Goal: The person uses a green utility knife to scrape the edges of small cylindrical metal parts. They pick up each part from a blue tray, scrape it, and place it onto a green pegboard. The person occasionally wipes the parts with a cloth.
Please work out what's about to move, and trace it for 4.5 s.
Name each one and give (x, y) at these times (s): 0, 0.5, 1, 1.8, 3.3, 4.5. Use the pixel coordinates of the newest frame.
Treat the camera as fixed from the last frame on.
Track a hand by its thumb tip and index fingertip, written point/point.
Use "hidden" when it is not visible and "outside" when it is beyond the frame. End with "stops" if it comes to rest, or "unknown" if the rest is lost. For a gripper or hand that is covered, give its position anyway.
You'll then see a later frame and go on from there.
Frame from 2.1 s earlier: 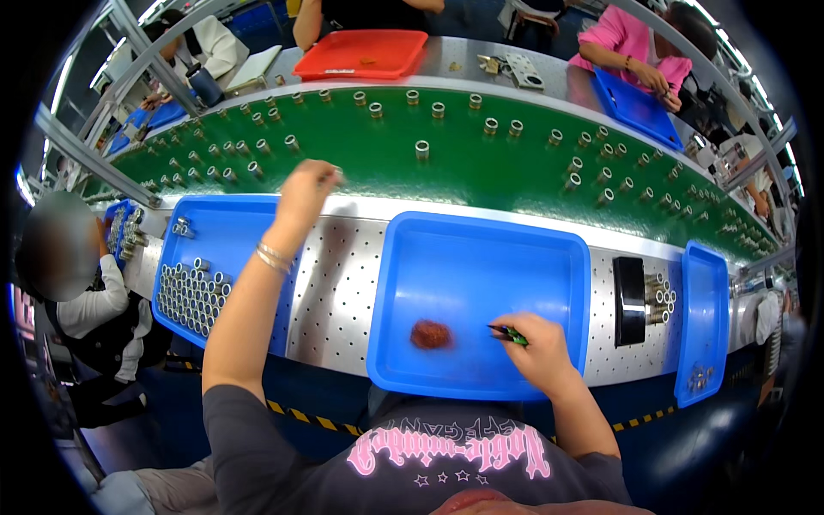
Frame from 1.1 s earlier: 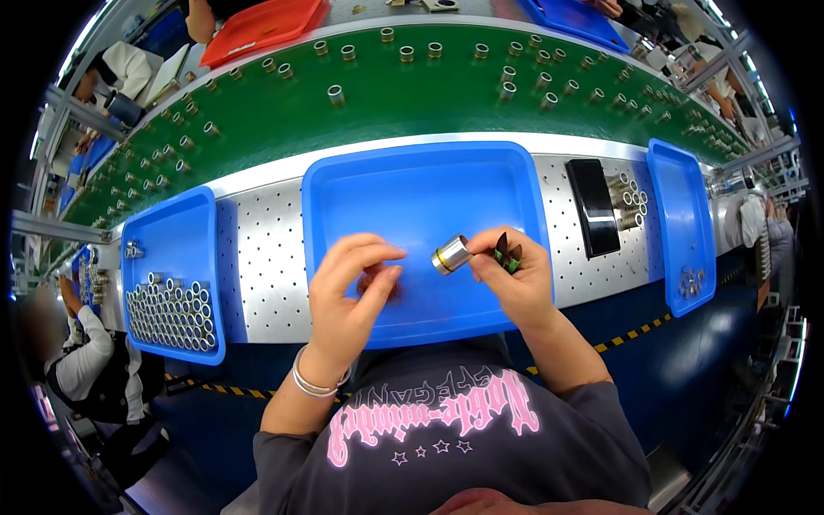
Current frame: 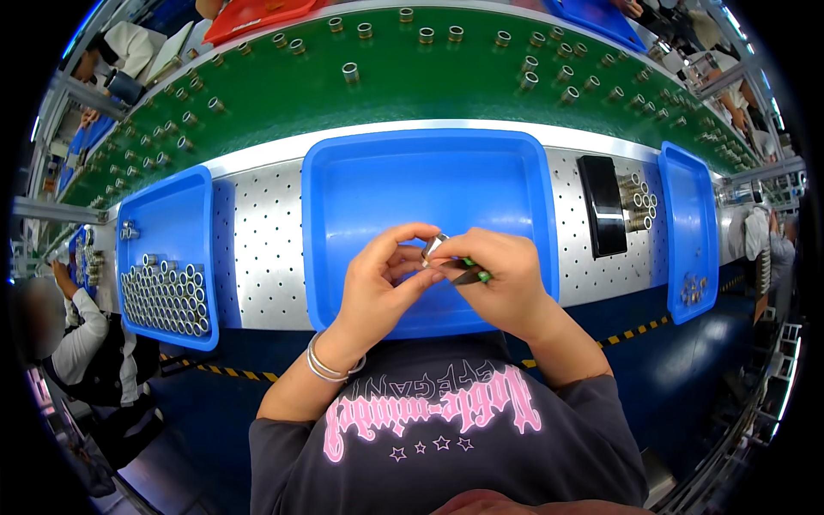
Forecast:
green-handled snips: (469, 272) (511, 233) (525, 246) (529, 219) (566, 215) (454, 246)
cylindrical metal part: (435, 248) (422, 234) (435, 236) (439, 235) (419, 233) (405, 230)
left hand: (435, 273)/(430, 228) (420, 248)/(418, 213) (435, 257)/(420, 202) (434, 251)/(435, 213) (417, 252)/(415, 209) (408, 252)/(398, 207)
right hand: (445, 268)/(443, 254) (475, 246)/(474, 246) (481, 245)/(488, 213) (487, 229)/(492, 228) (524, 229)/(520, 214) (437, 252)/(441, 237)

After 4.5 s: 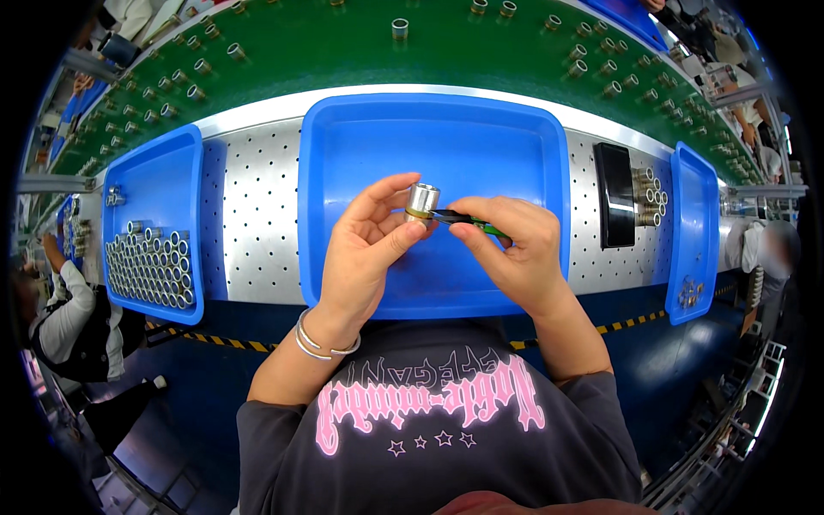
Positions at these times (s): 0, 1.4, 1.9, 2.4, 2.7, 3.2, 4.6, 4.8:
green-handled snips: (474, 224) (475, 231) (506, 220) (495, 225) (501, 233) (497, 228) (537, 76) (524, 92)
cylindrical metal part: (422, 202) (431, 209) (442, 208) (440, 210) (446, 218) (431, 203) (513, 72) (524, 66)
left hand: (425, 226)/(415, 176) (430, 225)/(429, 185) (427, 215)/(437, 183) (444, 236)/(444, 187) (444, 238)/(453, 195) (439, 227)/(433, 182) (250, 196)/(243, 173) (180, 226)/(171, 226)
right hand: (455, 228)/(461, 213) (461, 237)/(459, 217) (471, 216)/(475, 202) (471, 223)/(471, 206) (485, 230)/(482, 212) (475, 237)/(482, 206) (521, 74)/(524, 69) (529, 67)/(534, 63)

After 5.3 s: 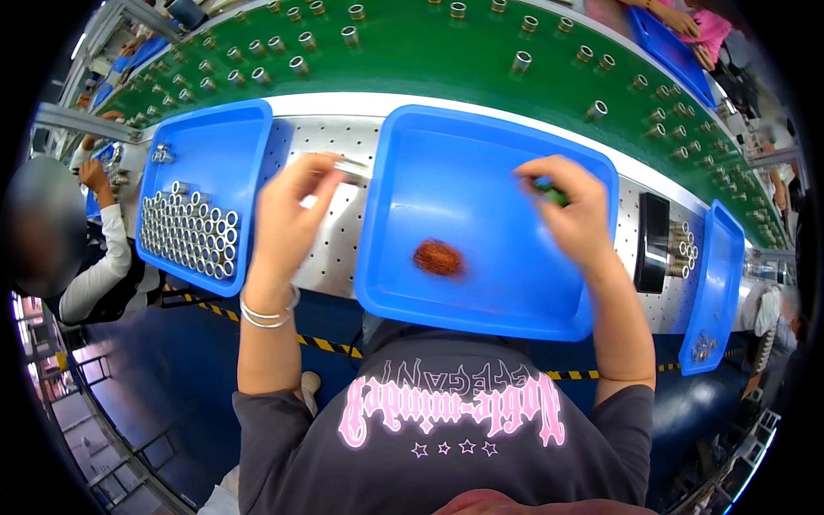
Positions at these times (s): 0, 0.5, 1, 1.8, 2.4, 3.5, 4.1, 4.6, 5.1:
green-handled snips: (548, 192) (542, 241) (549, 252) (544, 260) (571, 242) (548, 254) (613, 237) (604, 247) (533, 239)
cylindrical metal part: (350, 170) (498, 239) (502, 244) (495, 240) (496, 231) (508, 236) (504, 233) (509, 239) (490, 215)
left hand: (338, 181)/(337, 176) (476, 217)/(482, 205) (497, 262)/(487, 194) (490, 261)/(489, 213) (485, 239)/(492, 201) (505, 259)/(509, 211) (500, 246)/(505, 207) (504, 258)/(509, 212) (488, 231)/(485, 188)
right hand: (528, 189)/(522, 170) (514, 248)/(507, 235) (522, 252)/(517, 239) (511, 262)/(511, 252) (540, 249)/(534, 246) (530, 251)/(537, 235) (577, 230)/(587, 224) (557, 245)/(566, 221) (519, 247)/(526, 225)

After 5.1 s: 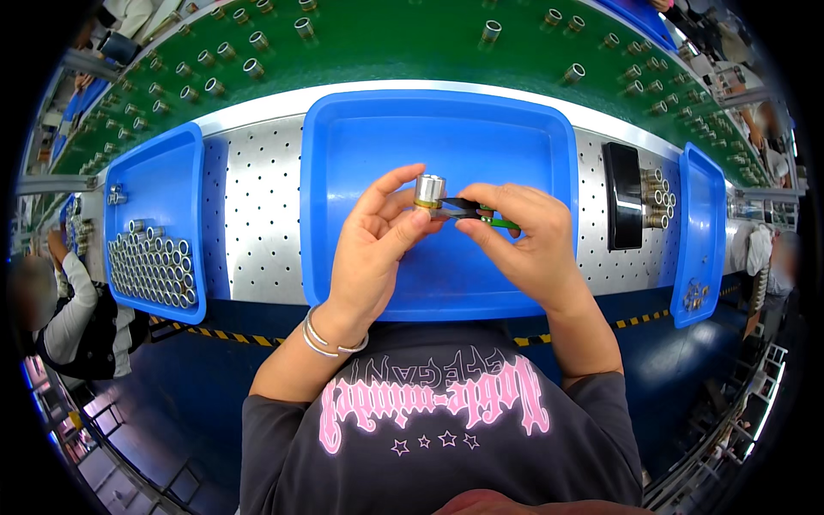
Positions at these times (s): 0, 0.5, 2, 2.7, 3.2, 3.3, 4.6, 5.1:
green-handled snips: (479, 212) (480, 217) (492, 219) (473, 216) (470, 220) (471, 220) (430, 175) (490, 223)
cylindrical metal part: (429, 194) (431, 199) (430, 202) (415, 197) (420, 200) (420, 200) (496, 38) (496, 38)
cylindrical metal part: (254, 68) (254, 68) (254, 68) (254, 68) (254, 68) (254, 68) (395, 156) (417, 231)
left hand: (427, 212)/(421, 166) (430, 220)/(424, 174) (433, 224)/(434, 173) (429, 222)/(418, 170) (432, 229)/(420, 172) (432, 229)/(420, 171) (391, 167)/(408, 131) (435, 248)/(439, 185)
right hand: (465, 223)/(469, 199) (463, 221)/(466, 208) (477, 220)/(471, 199) (458, 226)/(460, 204) (455, 225)/(456, 210) (456, 225)/(457, 210) (431, 180)/(416, 149) (461, 224)/(456, 208)

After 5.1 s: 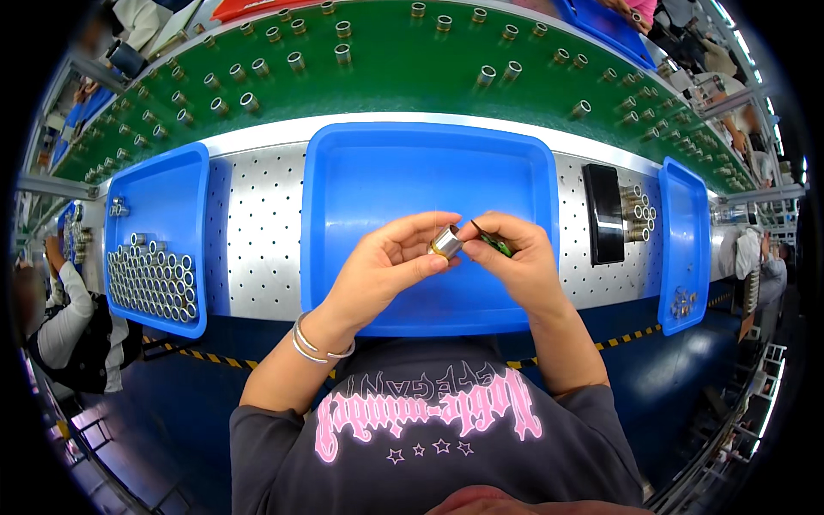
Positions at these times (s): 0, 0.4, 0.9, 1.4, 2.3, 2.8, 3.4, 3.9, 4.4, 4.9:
green-handled snips: (493, 241) (469, 262) (507, 251) (499, 243) (538, 174) (597, 224) (560, 199) (466, 241) stops
cylindrical metal part: (445, 242) (443, 259) (434, 234) (483, 268) (473, 258) (445, 240) (444, 243) (421, 226) (412, 226) (409, 225)
left hand: (445, 264)/(446, 209) (445, 268)/(445, 217) (426, 242)/(426, 200) (459, 275)/(456, 213) (452, 272)/(454, 223) (433, 249)/(433, 208) (437, 255)/(437, 209) (418, 243)/(409, 199) (412, 245)/(404, 200) (408, 240)/(410, 203)
right hand: (467, 243)/(463, 229) (449, 258)/(448, 249) (475, 260)/(476, 258) (480, 249)/(473, 229) (516, 175)/(509, 179) (557, 236)/(543, 226) (543, 208)/(523, 185) (451, 249)/(454, 230) (445, 247)/(447, 232) (443, 243)/(445, 225)

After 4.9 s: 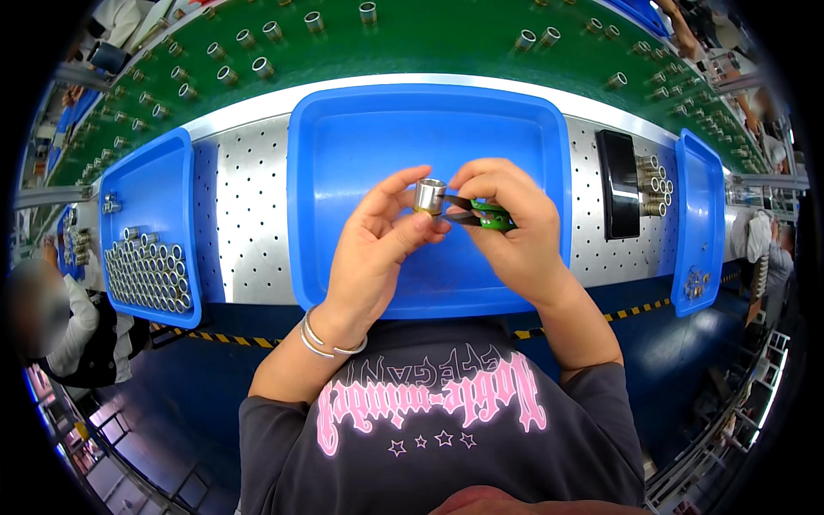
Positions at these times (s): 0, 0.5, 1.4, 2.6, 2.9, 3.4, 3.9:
green-handled snips: (482, 215) (493, 206) (500, 188) (460, 201) (484, 106) (480, 46) (414, 172)
cylindrical metal part: (429, 197) (420, 192) (403, 192) (388, 194) (436, 110) (441, 68) (445, 27)
cylindrical metal part: (263, 67) (263, 67) (263, 67) (263, 67) (263, 67) (269, 69) (353, 154)
left hand: (424, 212)/(425, 171) (420, 209)/(419, 165) (408, 212)/(410, 165) (404, 220)/(396, 165) (378, 186)/(364, 112) (282, 79)/(276, 59) (382, 182)/(379, 132)
right hand: (463, 215)/(466, 195) (460, 205)/(462, 190) (465, 199)/(472, 165) (436, 206)/(434, 193) (451, 110)/(448, 110) (460, 46)/(463, 39) (409, 173)/(391, 156)

